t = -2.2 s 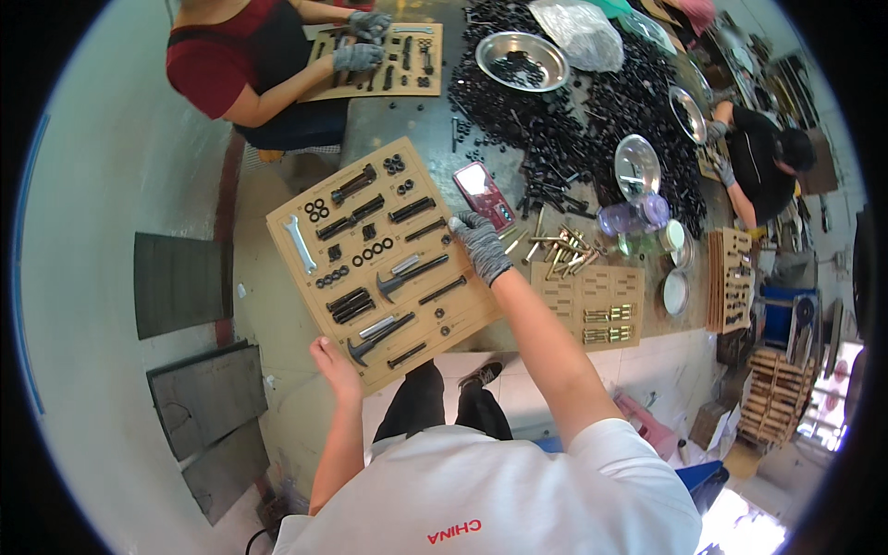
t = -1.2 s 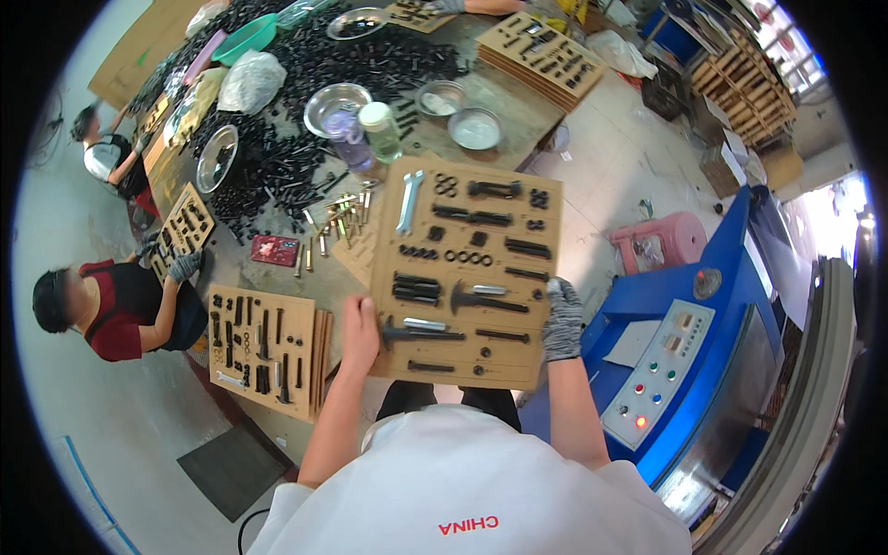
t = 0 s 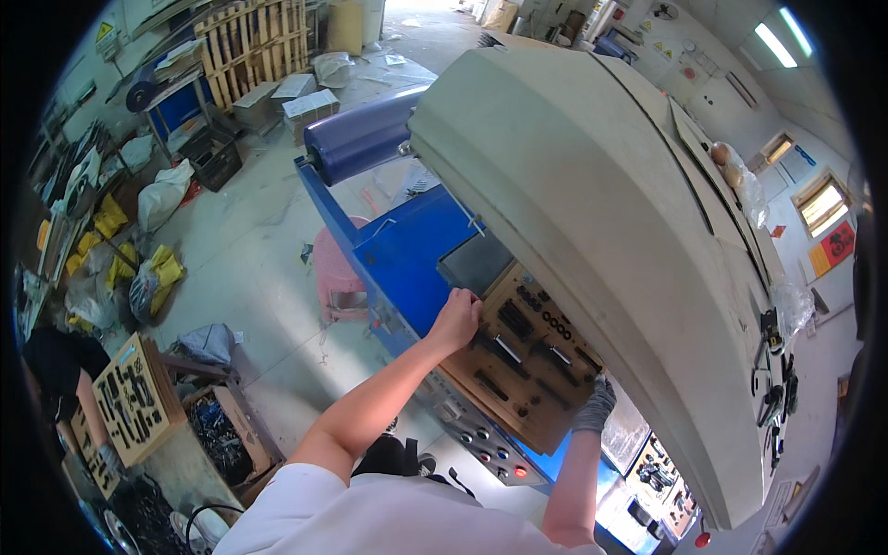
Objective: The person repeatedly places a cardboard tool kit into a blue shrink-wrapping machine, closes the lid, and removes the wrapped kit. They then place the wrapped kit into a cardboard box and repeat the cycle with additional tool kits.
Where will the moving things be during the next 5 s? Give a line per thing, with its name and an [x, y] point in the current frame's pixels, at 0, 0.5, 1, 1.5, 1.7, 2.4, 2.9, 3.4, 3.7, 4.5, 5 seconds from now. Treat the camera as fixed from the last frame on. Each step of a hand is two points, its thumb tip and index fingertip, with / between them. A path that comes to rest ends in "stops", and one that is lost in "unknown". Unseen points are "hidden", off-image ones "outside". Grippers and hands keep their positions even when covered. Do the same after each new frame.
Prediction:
cardboard hardware kit card: [527, 354] [527, 359] [573, 400] [596, 437] [594, 435] [578, 405] [602, 405] [611, 398] [606, 406] [581, 408] [622, 404]
cardboard hardware kit card: hidden [479, 390] [484, 315] [484, 315] [484, 315] [484, 315] [512, 302] [529, 290] [528, 297] stops
left hand: [479, 301]/[474, 302] [497, 286]/[491, 287] [552, 339]/[547, 329] [585, 415]/[578, 395] [576, 419]/[571, 405] [535, 418]/[530, 428] [457, 335]/[426, 304] [467, 305]/[453, 276] [470, 306]/[456, 275] [441, 455]/[443, 446] [453, 449]/[446, 444]
right hand: [601, 372]/[596, 370] [604, 369]/[603, 370] [635, 411]/[635, 409] [644, 443]/[644, 441] [640, 432]/[642, 431] [640, 430]/[644, 429] [609, 485]/[614, 478] [608, 475]/[616, 468] [607, 474]/[616, 466] [596, 420]/[608, 416] [593, 531]/[598, 525]

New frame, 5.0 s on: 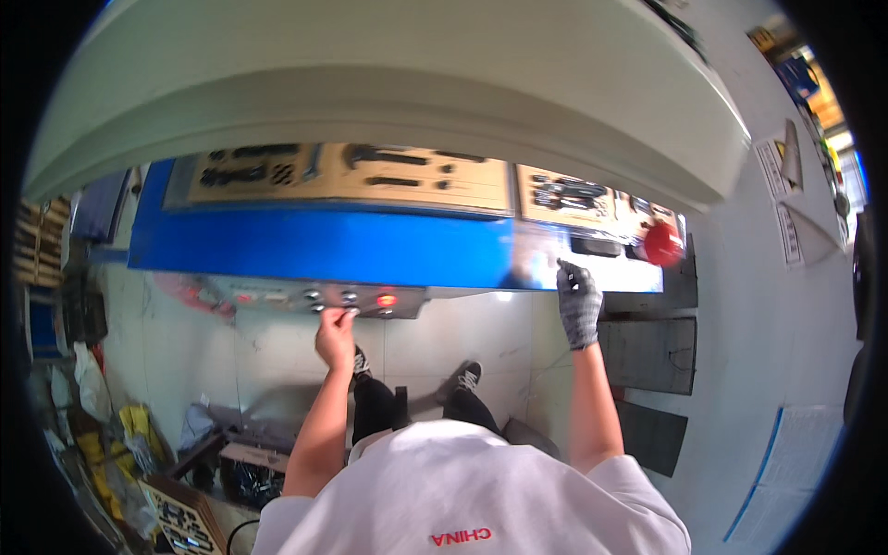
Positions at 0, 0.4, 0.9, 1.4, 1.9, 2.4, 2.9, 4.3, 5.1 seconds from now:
shrink-wrapped hardware kit card: [566, 197] [566, 197] [566, 197] [559, 165] [590, 233] [612, 228] [609, 233] [581, 224] [572, 224]
shrink-wrapped hardware kit card: [644, 218] [644, 218] [644, 218] [637, 179] [607, 141] [621, 141] [629, 150] [582, 126] [570, 127]
utility knife: hidden hidden hidden hidden hidden [613, 254] [637, 275] [608, 168] [526, 189]
clear plastic film strip: hidden [681, 216] [681, 216] [681, 192] [640, 220] [644, 246] [653, 258] [555, 149] [556, 203]
left hand: [348, 312]/[339, 313] [487, 264]/[481, 258] [471, 209]/[461, 206] [492, 253]/[485, 254] [635, 307]/[633, 303] [630, 306]/[626, 298] [625, 300]/[626, 290] [583, 299]/[570, 304] [502, 261]/[494, 266]
right hand: [560, 273]/[560, 263] [634, 347]/[635, 340] [674, 290]/[671, 285] [660, 189]/[655, 183] [591, 118]/[584, 108] [616, 235]/[604, 236] [644, 270]/[633, 270] [614, 168]/[604, 161] [536, 181]/[527, 180]

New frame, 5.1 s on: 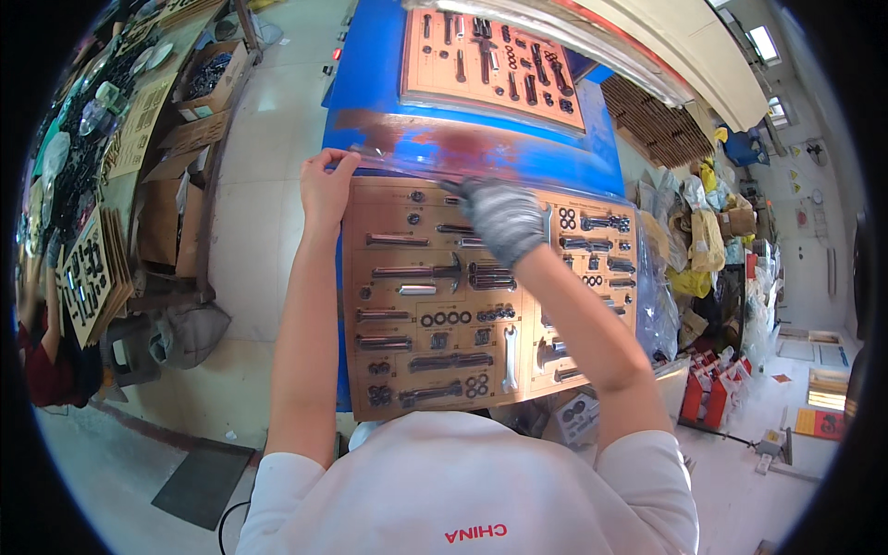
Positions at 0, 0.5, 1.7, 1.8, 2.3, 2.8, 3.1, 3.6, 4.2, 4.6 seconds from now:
shrink-wrapped hardware kit card: [427, 294] [427, 294] [427, 294] [427, 294] [427, 294] [427, 294] [427, 294] [427, 294] [506, 290] [588, 307]
utility knife: [455, 189] [610, 213] [637, 373] [632, 398] [621, 349] [535, 211] [536, 213] [532, 359] [526, 410] [678, 307]
clear plastic film strip: [416, 164] [486, 167] [663, 258] [691, 280] hidden hidden hidden hidden hidden hidden
left hand: [353, 158]/[349, 159] [326, 141]/[326, 142] [681, 202]/[684, 195] [715, 238]/[719, 236] [599, 254]/[607, 234] [503, 254]/[498, 223] [507, 255]/[500, 225] [501, 251]/[495, 222] [317, 221]/[308, 214] [554, 249]/[543, 234]
right hand: [470, 199]/[470, 194] [613, 222]/[613, 212] [637, 374]/[634, 359] [627, 406]/[622, 390] [620, 362]/[623, 334] [535, 228]/[540, 193] [534, 235]/[542, 200] [530, 382]/[529, 351] [523, 432]/[527, 411] [656, 338]/[642, 322]

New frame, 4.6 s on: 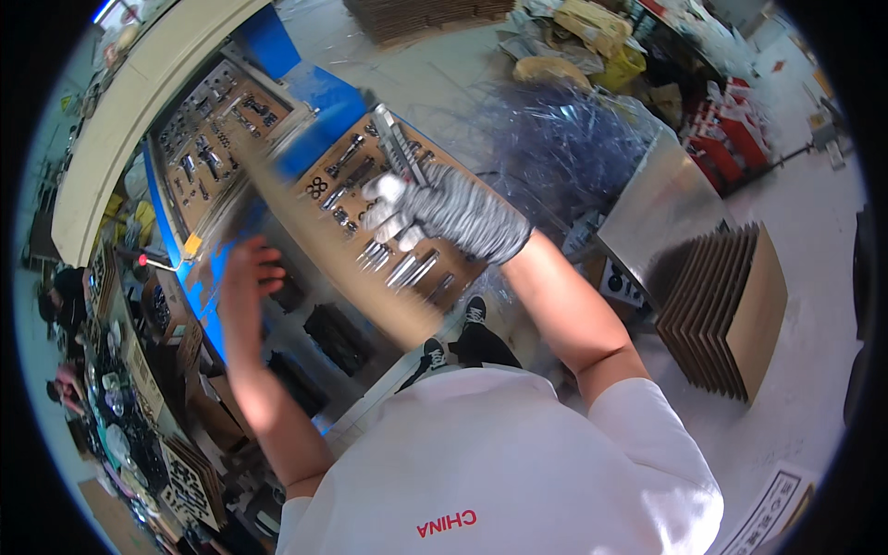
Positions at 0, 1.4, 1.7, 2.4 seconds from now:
shrink-wrapped hardware kit card: [333, 250] [593, 255] [741, 295] [753, 318]
utility knife: [398, 146] [708, 251] [790, 223] [778, 236]
left hand: [245, 261]/[255, 251] [479, 204]/[484, 208] [705, 334]/[701, 346] [725, 379]/[713, 381]
right hand: [399, 200]/[392, 200] [688, 261]/[690, 255] [781, 235]/[782, 243] [770, 240]/[770, 242]

